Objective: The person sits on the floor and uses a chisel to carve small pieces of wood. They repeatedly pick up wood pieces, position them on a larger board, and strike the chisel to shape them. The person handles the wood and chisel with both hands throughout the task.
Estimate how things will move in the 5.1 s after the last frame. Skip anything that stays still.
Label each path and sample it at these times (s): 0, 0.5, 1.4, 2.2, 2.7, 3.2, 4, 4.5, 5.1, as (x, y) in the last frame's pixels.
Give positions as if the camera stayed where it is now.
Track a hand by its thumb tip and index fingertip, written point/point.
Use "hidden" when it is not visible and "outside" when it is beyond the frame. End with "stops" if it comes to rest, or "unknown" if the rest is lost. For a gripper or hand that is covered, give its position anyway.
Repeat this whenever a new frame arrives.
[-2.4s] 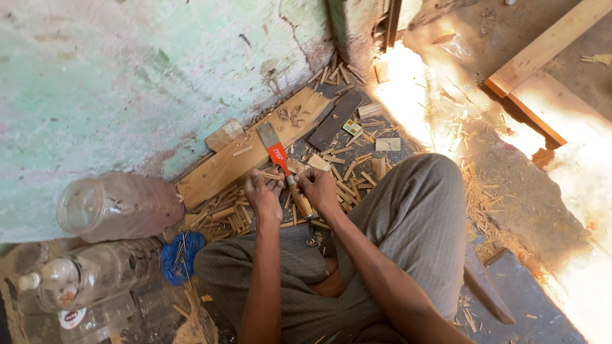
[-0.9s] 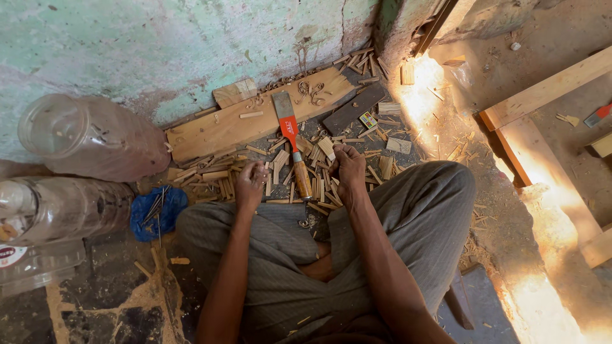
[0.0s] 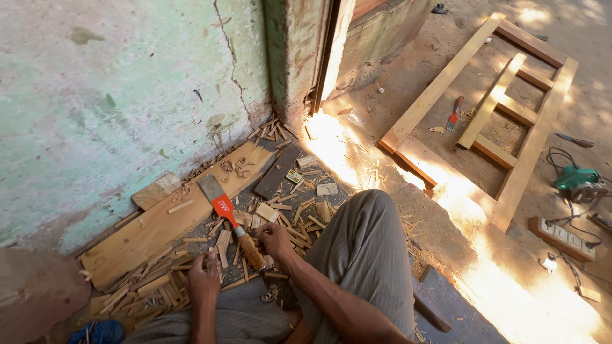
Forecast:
left hand: (213, 252)/(213, 257) (211, 256)/(210, 260) (202, 237)/(202, 241) (215, 233)/(214, 234) (214, 236)/(214, 236) (213, 234)/(213, 235) (214, 234)/(213, 234) stops
right hand: (258, 234)/(255, 235) (254, 236)/(251, 237) (284, 217)/(283, 216) (289, 218)/(287, 215) (284, 228)/(284, 223) (278, 231)/(282, 214) (271, 232)/(277, 214) (273, 235)/(282, 226) (278, 226)/(283, 224)

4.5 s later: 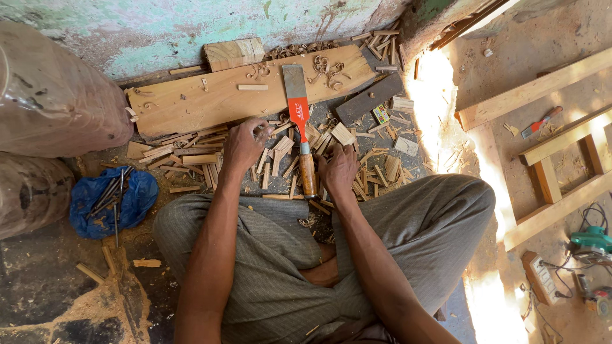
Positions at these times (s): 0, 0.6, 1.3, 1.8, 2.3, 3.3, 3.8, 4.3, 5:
small wooden peg: hidden hidden hidden hidden (309, 138) (236, 78) (240, 73) stops
left hand: (271, 132)/(268, 128) (271, 129)/(267, 126) (272, 129)/(268, 125) (272, 130)/(268, 126) (298, 143)/(303, 125) (231, 88)/(232, 75) (252, 91)/(250, 80) stops
right hand: (318, 158)/(330, 154) (326, 152)/(332, 153) (328, 152)/(330, 139) (327, 153)/(334, 140) (329, 142)/(325, 136) (317, 149)/(315, 144) (309, 158)/(312, 152) (306, 174)/(317, 151) (315, 176)/(318, 150)

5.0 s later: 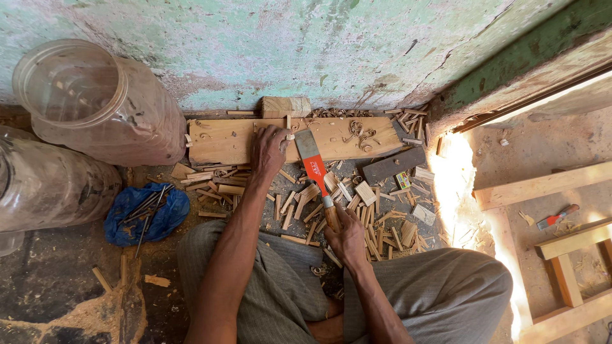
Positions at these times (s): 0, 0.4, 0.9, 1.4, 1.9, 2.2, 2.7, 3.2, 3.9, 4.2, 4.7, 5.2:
wide chisel with red blade and wooden handle: (320, 183) (317, 190) (320, 183) (302, 189) (301, 182) (303, 186) (306, 188) (302, 171) (303, 177) (305, 181) (302, 175) (303, 184)
thin pale wooden stick: (288, 138) (288, 138) (275, 139) stops
left hand: (289, 141)/(289, 130) (292, 139)/(291, 131) (292, 138)/(274, 115) (275, 147)/(257, 115) (279, 147)/(251, 114) (281, 147)/(250, 119) (276, 141)/(246, 116) (274, 140)/(244, 111) (273, 146)/(245, 114) (275, 141)/(243, 113) (274, 150)/(241, 122) (271, 140)/(244, 111)
right hand: (331, 228)/(338, 204) (321, 233)/(336, 207) (327, 231)/(340, 207) (316, 235)/(322, 216) (316, 227)/(320, 211) (313, 230)/(319, 216) (311, 226)/(315, 213) (307, 212)/(312, 200) (307, 220)/(309, 208) (308, 223)/(310, 211) (306, 213)/(310, 200) (300, 205)/(306, 190)

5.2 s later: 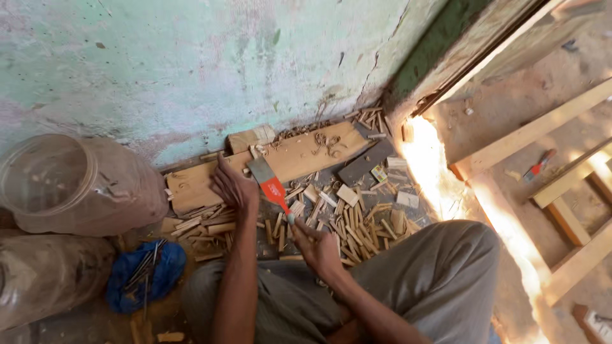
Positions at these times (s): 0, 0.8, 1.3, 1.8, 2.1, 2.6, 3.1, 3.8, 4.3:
wide chisel with red blade and wooden handle: (283, 204) (305, 192) (291, 190) (288, 204) (282, 197) (276, 193) (293, 187) (299, 191) (293, 208)
left hand: (248, 171)/(215, 152) (257, 168)/(259, 152) (258, 166)/(236, 148) (256, 169)/(218, 150) (251, 175)/(217, 153) (249, 185)/(217, 161) (256, 170)/(235, 150) (261, 167)/(246, 151) (260, 169)/(233, 148)
right hand: (290, 223)/(292, 208) (313, 237)/(321, 209) (306, 228)/(307, 212) (309, 239)/(305, 230) (300, 230)/(300, 218) (294, 225)/(295, 215) (306, 224)/(308, 207) (311, 232)/(315, 214) (310, 245)/(310, 238)

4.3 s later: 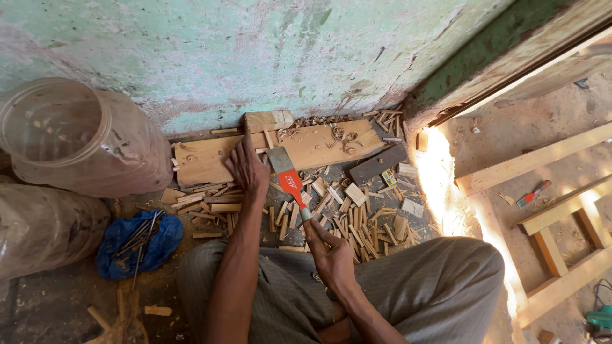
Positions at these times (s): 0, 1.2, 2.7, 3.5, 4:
wide chisel with red blade and wooden handle: (298, 199) (292, 195) (318, 185) (293, 190) (285, 184)
left hand: (267, 154)/(245, 127) (262, 155)/(233, 129) (264, 155)/(265, 135) (263, 154)/(242, 129) (251, 153)/(232, 129)
right hand: (311, 238)/(311, 231) (303, 230)/(305, 216) (313, 235)/(325, 200) (307, 231)/(307, 217) (298, 224)/(297, 213)

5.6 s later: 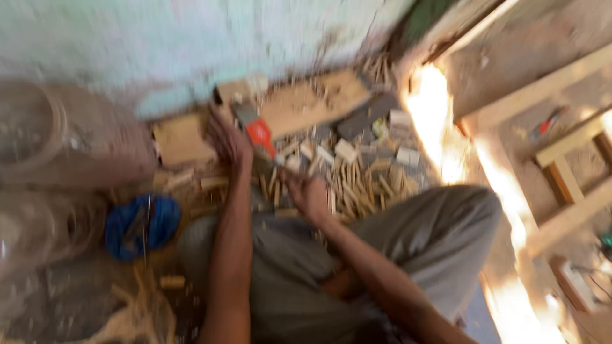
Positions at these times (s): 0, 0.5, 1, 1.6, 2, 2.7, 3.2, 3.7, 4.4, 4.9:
wide chisel with red blade and wooden handle: (271, 150) (279, 159) (274, 148) (269, 146) (311, 143) (280, 155) (274, 144) (282, 159) (306, 153) (301, 154)
left hand: (228, 119)/(202, 94) (234, 122)/(207, 101) (236, 121)/(207, 100) (241, 118)/(214, 98) (254, 124)/(249, 110) (250, 122)/(215, 98) (244, 124)/(215, 98) (238, 127)/(215, 103) (238, 106)/(234, 97) (246, 113)/(240, 104)
right hand: (289, 186)/(291, 179) (292, 181)/(291, 171) (291, 176)/(286, 164) (289, 180)/(292, 160) (312, 189)/(326, 161) (301, 193)/(298, 179) (292, 177)/(292, 164) (299, 188)/(298, 177) (316, 188)/(322, 166) (310, 190)/(315, 170)

